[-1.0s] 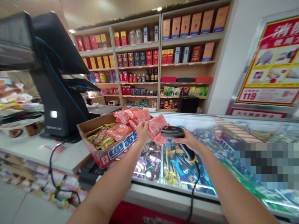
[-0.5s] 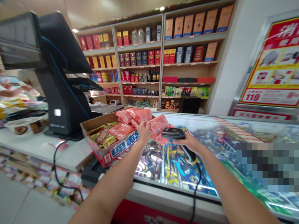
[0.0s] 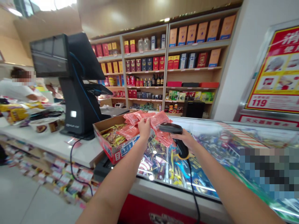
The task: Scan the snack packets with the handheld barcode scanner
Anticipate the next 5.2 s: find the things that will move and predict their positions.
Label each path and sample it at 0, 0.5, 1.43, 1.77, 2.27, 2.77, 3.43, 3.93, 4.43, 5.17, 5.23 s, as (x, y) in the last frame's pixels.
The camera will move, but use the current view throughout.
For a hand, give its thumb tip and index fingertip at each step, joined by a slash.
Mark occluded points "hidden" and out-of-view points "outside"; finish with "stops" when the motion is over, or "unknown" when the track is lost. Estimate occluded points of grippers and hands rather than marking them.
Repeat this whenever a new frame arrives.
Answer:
black handheld barcode scanner: (178, 136) (165, 133) (188, 138) (189, 138) (184, 144) (190, 139) (188, 142) (183, 140) (161, 132) (187, 139) (188, 139)
pink snack packet: (149, 127) (132, 128) (128, 129) (128, 129) (128, 129) (128, 129) (128, 129) (128, 129) hidden hidden hidden
pink snack packet: hidden hidden (167, 134) (167, 135) (164, 131) (164, 135) (162, 133) (161, 128) (133, 126) (125, 127) (125, 127)
right hand: (170, 136)/(170, 136) (157, 132)/(159, 132) (182, 134)/(183, 136) (182, 135)/(183, 138) (177, 139)/(177, 139) (182, 135)/(181, 135) (180, 139)/(181, 141) (176, 136)/(173, 135) (154, 130)/(154, 130) (181, 135)/(183, 138) (181, 135)/(183, 138)

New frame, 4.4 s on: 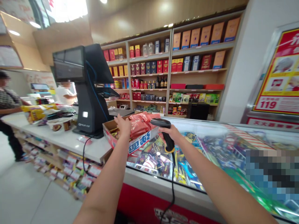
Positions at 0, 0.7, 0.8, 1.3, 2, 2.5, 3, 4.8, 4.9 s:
black handheld barcode scanner: (165, 131) (191, 139) (191, 139) (188, 145) (187, 143) (187, 143) (174, 131) (190, 140) (191, 140)
pink snack packet: (138, 126) (131, 127) (131, 127) (131, 127) (131, 127) (131, 127) (131, 127) hidden hidden
pink snack packet: hidden (171, 135) (172, 135) (170, 137) (169, 129) (169, 129) (147, 115) (130, 121) (130, 121)
pink snack packet: hidden hidden hidden hidden hidden hidden (166, 136) hidden (172, 141)
left hand: (127, 118)/(122, 112) (165, 132)/(163, 133) (164, 131)/(163, 134) (162, 132)/(162, 135) (159, 129)/(160, 131) (160, 129)/(161, 131) (133, 117)/(135, 118) unknown
right hand: (159, 129)/(159, 130) (185, 135)/(187, 138) (185, 135)/(187, 138) (179, 141)/(182, 142) (180, 141)/(181, 142) (180, 140)/(180, 142) (168, 129)/(168, 131) (184, 135)/(186, 138) (184, 135)/(186, 139)

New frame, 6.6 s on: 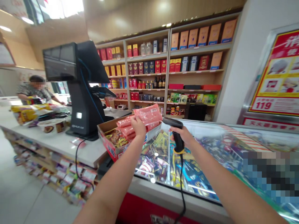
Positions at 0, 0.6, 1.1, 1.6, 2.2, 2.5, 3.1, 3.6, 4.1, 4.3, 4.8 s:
black handheld barcode scanner: (176, 132) (169, 136) (188, 149) (188, 149) (188, 150) (186, 142) (188, 144) (188, 145) (186, 148) (188, 145) (203, 134)
cardboard box of snacks: (122, 136) (122, 136) (126, 137) (128, 133) (133, 130) (136, 131) stops
pink snack packet: (148, 115) (138, 119) (136, 117) stops
pink snack packet: hidden hidden (154, 118) (154, 118) (154, 118) (155, 116) (160, 115) (167, 133) (168, 131) (168, 132) (180, 132)
left hand: (136, 117)/(138, 118) (139, 126)/(140, 123) (142, 137)/(143, 139) (149, 132)/(150, 133) (149, 129)/(148, 132) (153, 112)/(149, 114) (158, 113)/(158, 113) (160, 128)/(159, 130) stops
right hand: (170, 129)/(170, 131) (163, 131)/(163, 134) (185, 144)/(184, 147) (185, 143)/(185, 147) (183, 144)/(184, 148) (181, 138)/(181, 141) (184, 139)/(182, 142) (181, 144)/(183, 146) (179, 146)/(182, 151) (182, 141)/(183, 145) (200, 130)/(198, 133)

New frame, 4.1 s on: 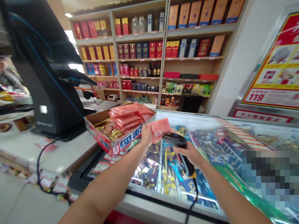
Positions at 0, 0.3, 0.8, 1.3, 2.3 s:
black handheld barcode scanner: (181, 151) (184, 147) (202, 133) (200, 134) (192, 138)
pink snack packet: (160, 129) (161, 130) (175, 129) (187, 128) (203, 134)
right hand: (173, 148)/(176, 153) (177, 143)/(177, 146) (199, 128)/(196, 131) (196, 129)/(193, 136) (187, 135)/(187, 138)

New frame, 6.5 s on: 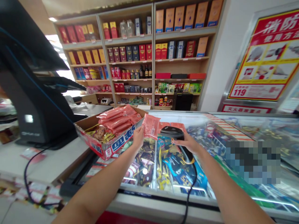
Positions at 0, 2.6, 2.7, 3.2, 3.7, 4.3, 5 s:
black handheld barcode scanner: (179, 141) (189, 130) (189, 130) (185, 133) (177, 140) (178, 138) (188, 131)
pink snack packet: (151, 126) (176, 125) (176, 125) hidden hidden hidden hidden
pink snack packet: hidden (139, 113) (141, 111) (155, 129) (155, 131) (155, 132) (164, 123)
left hand: (145, 124)/(147, 129) (139, 113)/(136, 113) (138, 110)/(136, 111) (148, 125)/(150, 130) (150, 131)/(152, 137) (151, 132)/(152, 137) (158, 119)/(157, 123)
right hand: (172, 141)/(172, 138) (188, 125)/(184, 127) (187, 126)/(184, 128) (181, 130)/(179, 131) (171, 139)/(169, 138) (172, 137)/(171, 135) (184, 126)/(182, 129)

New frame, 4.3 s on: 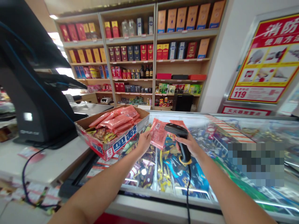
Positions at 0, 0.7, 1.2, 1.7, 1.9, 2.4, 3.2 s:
black handheld barcode scanner: (181, 139) (191, 132) (189, 132) (186, 134) (185, 134) (185, 136) (175, 147)
pink snack packet: (158, 133) (166, 124) stops
pink snack packet: hidden hidden (126, 113) (132, 111) (134, 109) (154, 125) (152, 132)
left hand: (152, 133)/(154, 137) (159, 119)/(159, 123) (151, 114)/(150, 113) unknown
right hand: (175, 138)/(173, 136) (187, 127)/(185, 130) (185, 128)/(183, 132) (182, 130)/(181, 133) (182, 131)/(180, 133) (180, 132)/(179, 135) (169, 148)/(170, 149)

